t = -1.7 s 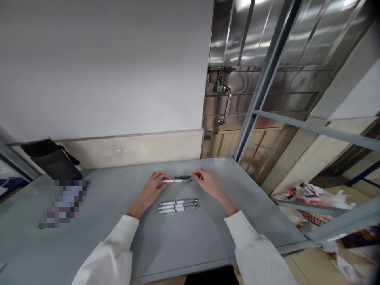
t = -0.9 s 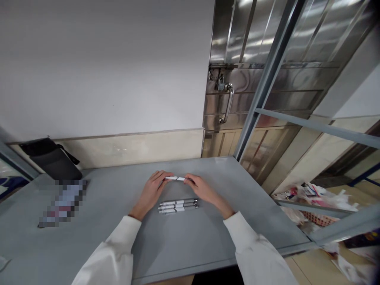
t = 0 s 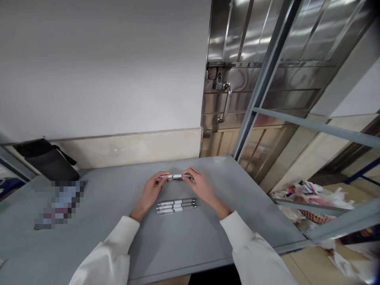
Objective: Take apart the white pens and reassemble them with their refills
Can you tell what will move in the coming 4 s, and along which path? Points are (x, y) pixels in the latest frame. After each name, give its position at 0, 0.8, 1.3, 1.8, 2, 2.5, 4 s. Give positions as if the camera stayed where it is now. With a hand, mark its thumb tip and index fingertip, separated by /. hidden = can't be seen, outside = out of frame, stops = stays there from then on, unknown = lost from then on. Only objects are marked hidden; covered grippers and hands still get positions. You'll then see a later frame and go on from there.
black ink refill: hidden hidden hidden hidden (184, 174) (185, 172) (189, 167)
gray pen grip tip: (186, 176) (191, 177) (189, 176) (191, 176) (191, 173) (193, 169) hidden
right hand: (183, 177)/(183, 178) (184, 176)/(183, 177) (185, 177)/(183, 175) (185, 175)/(184, 175) (187, 175)/(186, 173) (190, 170)/(188, 170) (202, 161)/(198, 171)

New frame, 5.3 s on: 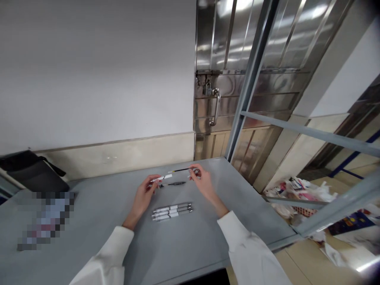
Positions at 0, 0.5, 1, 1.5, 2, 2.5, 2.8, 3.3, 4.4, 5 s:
right hand: (190, 169)/(189, 169) (189, 170)/(189, 169) (189, 170)/(188, 169) (189, 170)/(188, 169) (189, 170)/(188, 170) (191, 168)/(190, 172) (192, 167)/(191, 173) (193, 166)/(193, 175) (197, 165)/(198, 178) (197, 165)/(198, 179)

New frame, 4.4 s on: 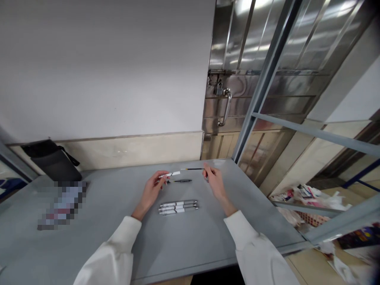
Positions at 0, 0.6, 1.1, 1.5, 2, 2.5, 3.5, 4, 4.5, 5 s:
black ink refill: (194, 169) (193, 170) (187, 174) (186, 176) (187, 177) (187, 177) (185, 174) (185, 175) (186, 177) hidden
gray pen grip tip: hidden hidden hidden hidden hidden hidden (199, 172) (200, 172) (195, 174) (193, 176)
right hand: (205, 164)/(205, 177) (205, 164)/(205, 178) (196, 169)/(196, 179) (192, 174)/(192, 180) (189, 177)/(189, 180) (190, 175)/(188, 177) (199, 172)/(197, 168) (198, 172)/(195, 169) (191, 176)/(189, 172) (189, 177)/(188, 175)

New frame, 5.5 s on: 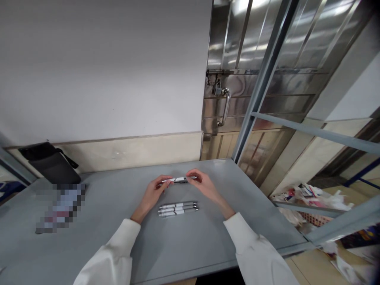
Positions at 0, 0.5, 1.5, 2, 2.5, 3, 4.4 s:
gray pen grip tip: (192, 177) (190, 179) (190, 179) (189, 179) (190, 179) (189, 179) (185, 183)

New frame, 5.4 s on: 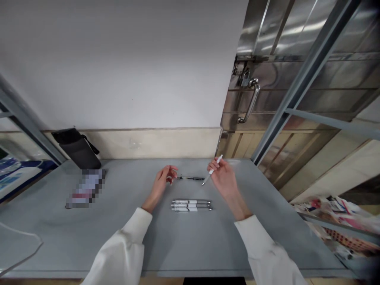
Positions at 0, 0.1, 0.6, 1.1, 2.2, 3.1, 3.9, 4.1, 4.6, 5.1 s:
white pen barrel: (216, 165) (216, 167) (219, 168) (221, 168) (224, 167) (223, 168) (196, 170) (190, 179) (185, 173) (185, 193)
gray pen grip tip: (206, 180) (205, 180) (206, 179) (208, 178) (210, 178) (210, 177) (205, 175) (204, 175) (201, 174) (200, 193)
left hand: (169, 165)/(177, 171) (170, 166)/(178, 171) (177, 170)/(179, 178) (181, 176)/(176, 185) (182, 178)/(176, 185) (183, 180)/(177, 187) (184, 176)/(186, 175) (188, 180)/(188, 178) (180, 173)/(180, 174) (178, 193)/(178, 193)
right hand: (220, 157)/(218, 161) (224, 156)/(220, 164) (228, 158)/(224, 164) (231, 158)/(226, 165) (234, 158)/(229, 163) (233, 159)/(231, 162) (199, 172)/(196, 168) (193, 181)/(190, 180) (206, 171)/(203, 173) (201, 191)/(201, 195)

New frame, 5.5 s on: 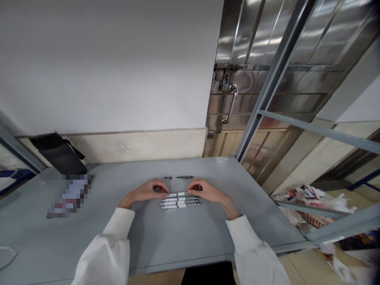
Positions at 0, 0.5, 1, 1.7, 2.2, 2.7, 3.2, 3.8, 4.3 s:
dark pen section with refill: (185, 177) (185, 177) (184, 178) (184, 175) (181, 169) (181, 171) (183, 173) (184, 173) (186, 174)
small black pen part: (168, 177) (168, 177) (168, 178) (169, 175) (171, 169) (173, 171) hidden hidden hidden
left hand: (168, 195)/(169, 195) (168, 192)/(170, 193) (170, 178)/(171, 176) (168, 175)/(171, 176) (175, 170)/(176, 171) (171, 172)/(174, 175) (171, 176)/(174, 178) stops
right hand: (188, 191)/(189, 193) (189, 191)/(188, 193) (192, 178)/(192, 183) (190, 177)/(187, 176) (186, 168)/(183, 171) (186, 170)/(184, 177) (184, 174)/(182, 173) stops

